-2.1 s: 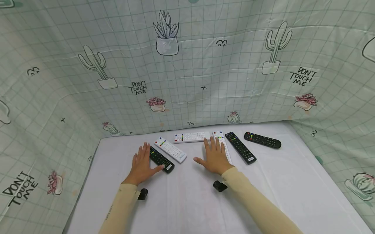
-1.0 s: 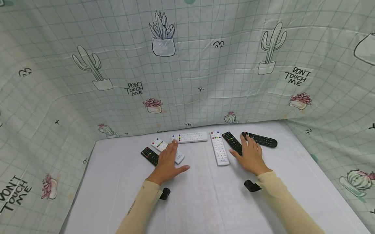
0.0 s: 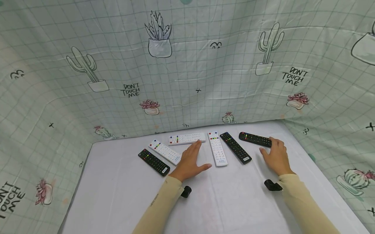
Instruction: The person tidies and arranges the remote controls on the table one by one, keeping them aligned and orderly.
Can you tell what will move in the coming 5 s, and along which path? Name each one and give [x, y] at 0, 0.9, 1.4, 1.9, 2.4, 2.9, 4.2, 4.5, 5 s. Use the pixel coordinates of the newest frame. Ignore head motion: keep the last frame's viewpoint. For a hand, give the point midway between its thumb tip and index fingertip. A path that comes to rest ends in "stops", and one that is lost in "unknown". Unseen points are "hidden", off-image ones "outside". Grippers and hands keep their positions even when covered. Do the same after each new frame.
left hand: [207, 151] [223, 147] [230, 145] [235, 142] [240, 141] [244, 139] [248, 140] [249, 142] [250, 139]
right hand: [266, 142] [272, 143] [272, 142] [271, 142] [270, 142] [270, 142] [271, 147] stops

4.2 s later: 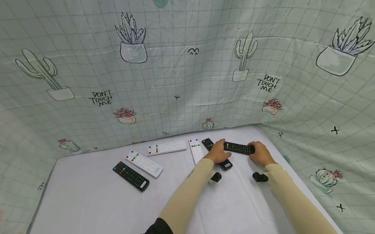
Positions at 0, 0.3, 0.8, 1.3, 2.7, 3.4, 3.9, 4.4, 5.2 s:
rounded black remote control: [238, 148] [239, 148] [241, 147] [237, 146] [212, 158] [195, 173] [184, 182] [175, 193] [163, 212]
left hand: [228, 145] [230, 147] [231, 143] [225, 142] [198, 157] [181, 172] [169, 182] [160, 194] [151, 204]
right hand: [250, 150] [251, 150] [252, 150] [250, 149] [225, 161] [209, 173] [200, 181] [191, 191] [179, 217]

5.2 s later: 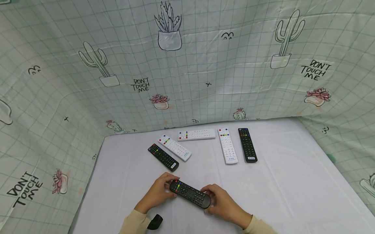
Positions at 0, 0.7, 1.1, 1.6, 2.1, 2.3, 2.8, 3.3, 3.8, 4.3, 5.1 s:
rounded black remote control: [190, 194] [186, 200] [184, 202] [183, 203] [183, 204] [183, 204] [186, 206] stops
left hand: [180, 185] [180, 185] [180, 184] [181, 185] [181, 186] [180, 185] [183, 179] [198, 168] [214, 156] [224, 145] [234, 138]
right hand: [205, 201] [197, 209] [193, 211] [189, 211] [190, 211] [190, 212] [209, 197] [237, 176] [255, 162] [256, 155] [251, 154]

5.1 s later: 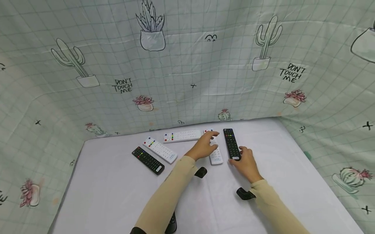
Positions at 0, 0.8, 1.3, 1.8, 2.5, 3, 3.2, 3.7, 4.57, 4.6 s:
black remote control with white label: [232, 144] [231, 145] [233, 146] [236, 149] [240, 150] [236, 148] [234, 149] [223, 155] [204, 172] [203, 172]
left hand: [219, 138] [223, 136] [224, 137] [226, 138] [228, 138] [222, 137] [219, 138] [207, 144] [187, 161] [186, 162]
right hand: [236, 153] [238, 154] [241, 156] [245, 159] [249, 160] [249, 159] [248, 160] [240, 164] [221, 180] [221, 180]

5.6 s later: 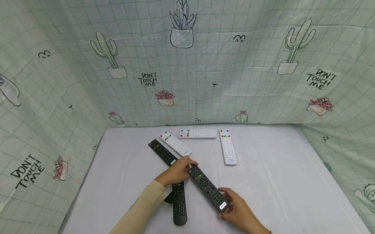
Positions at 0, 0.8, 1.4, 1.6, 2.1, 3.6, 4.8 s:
black remote control with white label: [208, 189] [201, 196] [197, 197] [197, 198] stops
left hand: [194, 169] [194, 172] [193, 173] [194, 174] [194, 175] [170, 159] [181, 152]
right hand: [219, 202] [210, 209] [205, 210] [204, 210] [203, 211] [219, 195] [240, 165]

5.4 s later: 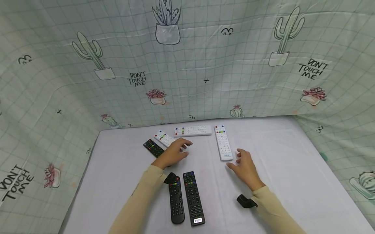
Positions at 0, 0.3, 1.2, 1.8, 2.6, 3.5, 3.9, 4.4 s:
white remote control: [223, 142] [223, 142] [223, 143] [224, 143] [230, 146] [235, 150] [234, 152] [232, 153]
left hand: [191, 148] [197, 146] [207, 139] [212, 138] [216, 135] [222, 137] [221, 138] [216, 140]
right hand: [234, 156] [231, 155] [228, 152] [230, 153] [239, 157] [246, 162] stops

